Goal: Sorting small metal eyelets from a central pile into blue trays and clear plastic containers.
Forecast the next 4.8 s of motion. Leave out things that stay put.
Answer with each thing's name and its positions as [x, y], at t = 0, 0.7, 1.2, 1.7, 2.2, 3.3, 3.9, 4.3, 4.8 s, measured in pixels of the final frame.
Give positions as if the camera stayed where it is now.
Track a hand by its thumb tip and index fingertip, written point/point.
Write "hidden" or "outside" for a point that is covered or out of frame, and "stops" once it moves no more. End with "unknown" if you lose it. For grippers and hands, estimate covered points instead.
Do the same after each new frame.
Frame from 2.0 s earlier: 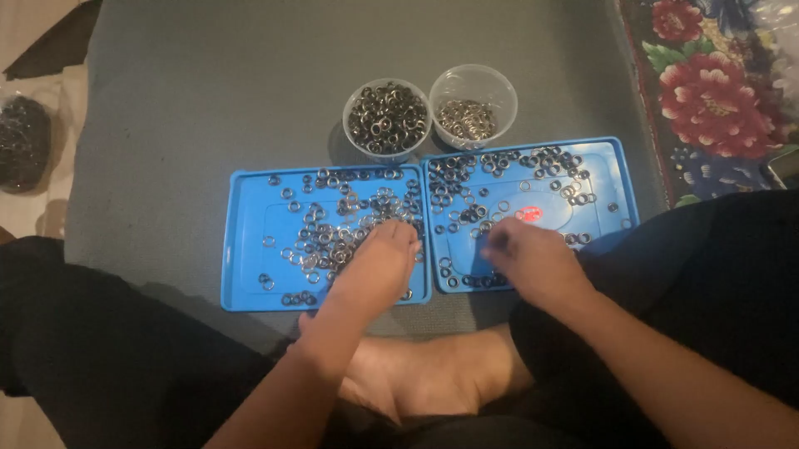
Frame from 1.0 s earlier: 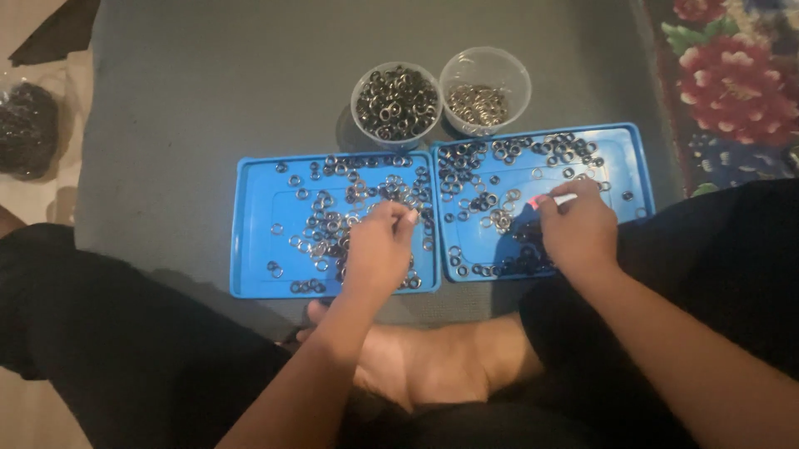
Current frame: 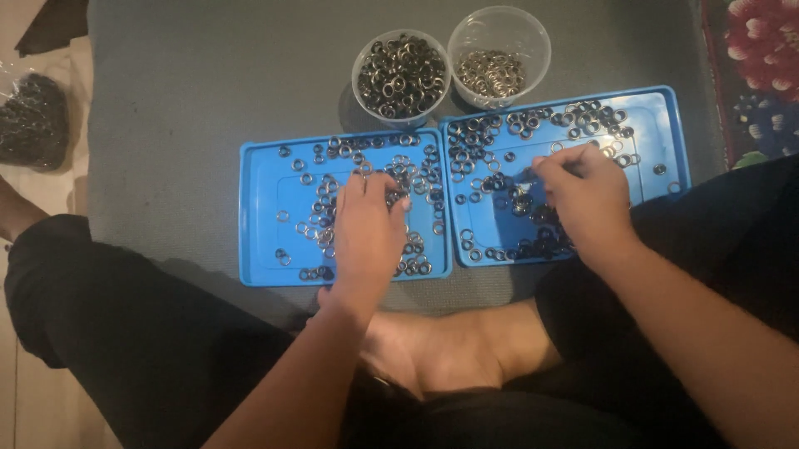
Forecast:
small bunch of dark metal eyelets: hidden hidden hidden hidden hidden hidden hidden [400, 205] [388, 56]
small bunch of dark metal eyelets: [573, 167] [548, 184] [542, 188] [541, 187] [540, 190] [542, 193] hidden hidden hidden
left hand: [403, 202]/[390, 190] [409, 201]/[393, 191] [399, 175]/[385, 166] [382, 179]/[380, 193] [356, 177]/[361, 186] [370, 172]/[365, 176] [392, 200]/[395, 195] [415, 213]/[408, 196] [387, 69]/[384, 62]
right hand: [542, 160]/[545, 169] [530, 173]/[524, 201] [521, 172]/[524, 210] [522, 173]/[525, 212] [519, 175]/[523, 214] [518, 179]/[526, 217] [514, 215]/[503, 197] [517, 211]/[504, 204] [511, 208]/[504, 205]

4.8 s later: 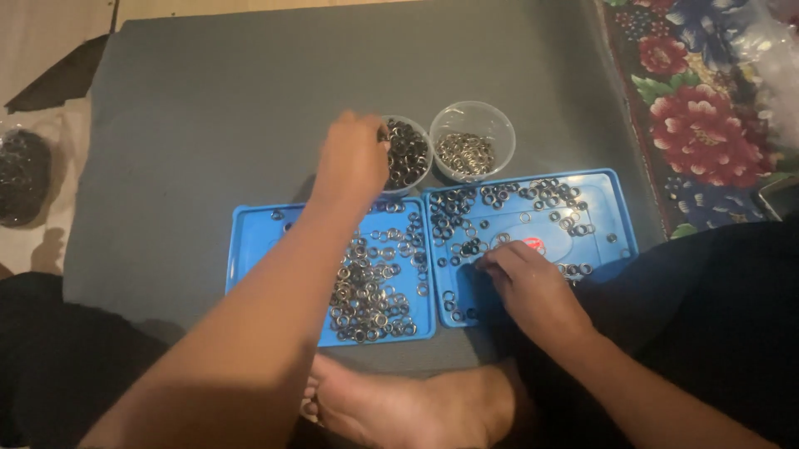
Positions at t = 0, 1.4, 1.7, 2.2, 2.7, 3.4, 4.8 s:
left hand: [381, 144]/[378, 138] [370, 289]/[370, 262] [388, 290]/[365, 255] [374, 282]/[377, 257] [375, 286]/[384, 271] [374, 281]/[368, 269] [383, 275]/[379, 267]
right hand: [491, 268]/[484, 265] [389, 155]/[380, 153] [412, 183]/[412, 174] [482, 295]/[476, 281] [502, 270]/[494, 257] [488, 284]/[485, 269] [499, 268]/[502, 256]

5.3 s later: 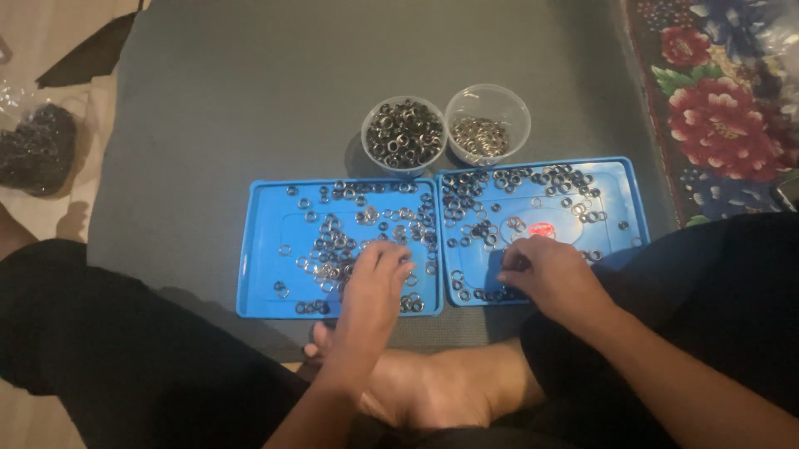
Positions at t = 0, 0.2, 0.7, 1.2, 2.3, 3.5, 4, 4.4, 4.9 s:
handful of black metal eyelets: [521, 263] [526, 253] [536, 241] [535, 241] [577, 187] hidden hidden hidden hidden
left hand: [414, 268]/[404, 267] [381, 260]/[394, 245] [352, 249]/[363, 243] [400, 258]/[391, 247] [387, 251]/[361, 228] [395, 254]/[385, 240] [375, 259]/[394, 237] [374, 258]/[388, 234] [379, 262]/[390, 229]
right hand: [509, 276]/[506, 262] [510, 261]/[511, 251] [520, 246]/[515, 233] [522, 244]/[516, 233] [557, 190]/[568, 184] [468, 208]/[499, 165] [456, 229]/[453, 189] [496, 243]/[487, 230] [544, 209]/[542, 193]

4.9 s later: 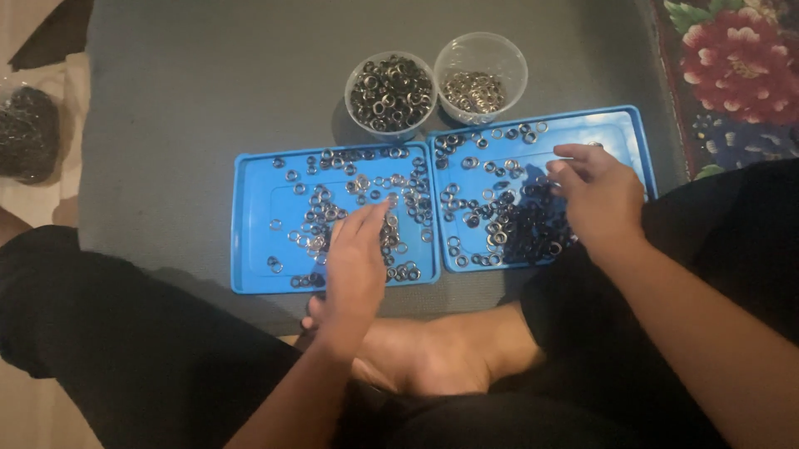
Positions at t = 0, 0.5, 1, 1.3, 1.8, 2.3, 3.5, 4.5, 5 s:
left hand: [379, 236]/[389, 200] [384, 226]/[378, 202] [374, 220]/[371, 211] [364, 214]/[348, 207] [337, 207]/[332, 210] [380, 215]/[362, 206] [387, 218]/[376, 206] [415, 233]/[390, 220] [374, 222]/[365, 212]
right hand: [558, 169]/[555, 152] [529, 201]/[547, 189] [552, 167]/[562, 154] [524, 178]/[542, 165] [536, 158]/[545, 131] [492, 199]/[511, 193] [509, 207]/[536, 203] [515, 189]/[526, 189] [514, 185]/[518, 184]

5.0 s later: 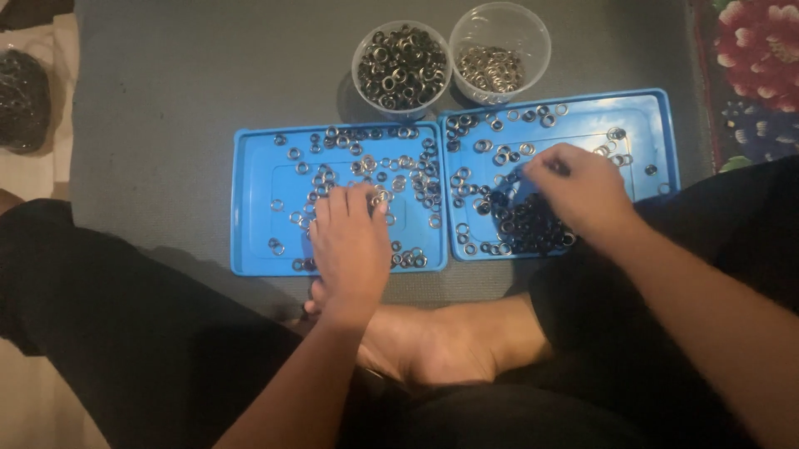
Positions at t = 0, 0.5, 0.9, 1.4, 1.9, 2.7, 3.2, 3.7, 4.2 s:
handful of black metal eyelets: [558, 167] [549, 172] [598, 163] [572, 161] [593, 167] [529, 159] [540, 165] [550, 170] hidden
left hand: [382, 207]/[373, 196] [390, 206]/[383, 207] [370, 202]/[359, 186] [381, 209]/[378, 191] [362, 200]/[358, 195] [385, 210]/[383, 201] [387, 212]/[384, 203] [430, 200]/[424, 193] [502, 164]/[497, 145]
right hand: [527, 171]/[531, 171] [518, 178]/[529, 168] [603, 145]/[599, 134] [543, 165]/[555, 171] [598, 126]/[591, 126] [511, 165]/[517, 162] [487, 171]/[512, 172] [528, 172]/[534, 168] [528, 163]/[538, 170]

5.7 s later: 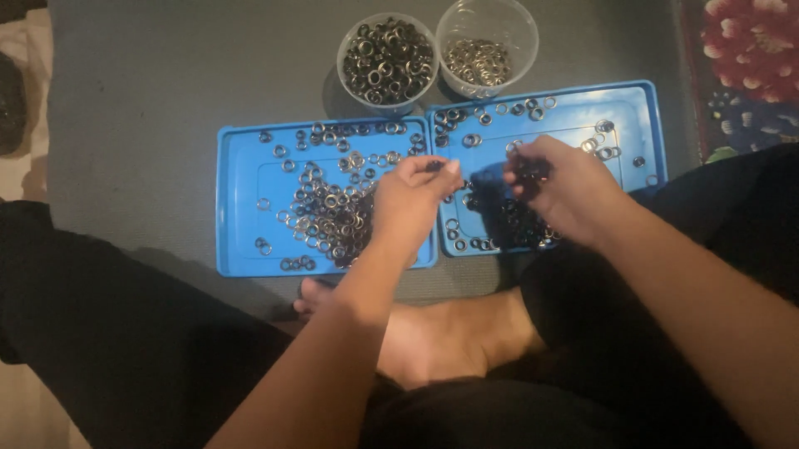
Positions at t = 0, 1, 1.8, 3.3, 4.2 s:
handful of black metal eyelets: [531, 173] [535, 187] [534, 183] [558, 188] [551, 182]
left hand: [456, 163]/[447, 164] [489, 177]/[486, 163] [443, 162]/[446, 155] [457, 202]/[446, 189] [451, 176]/[440, 166]
right hand: [523, 146]/[514, 152] [536, 156]/[512, 161] [537, 162]/[510, 152] [545, 134]/[557, 172] [544, 129]/[537, 165]

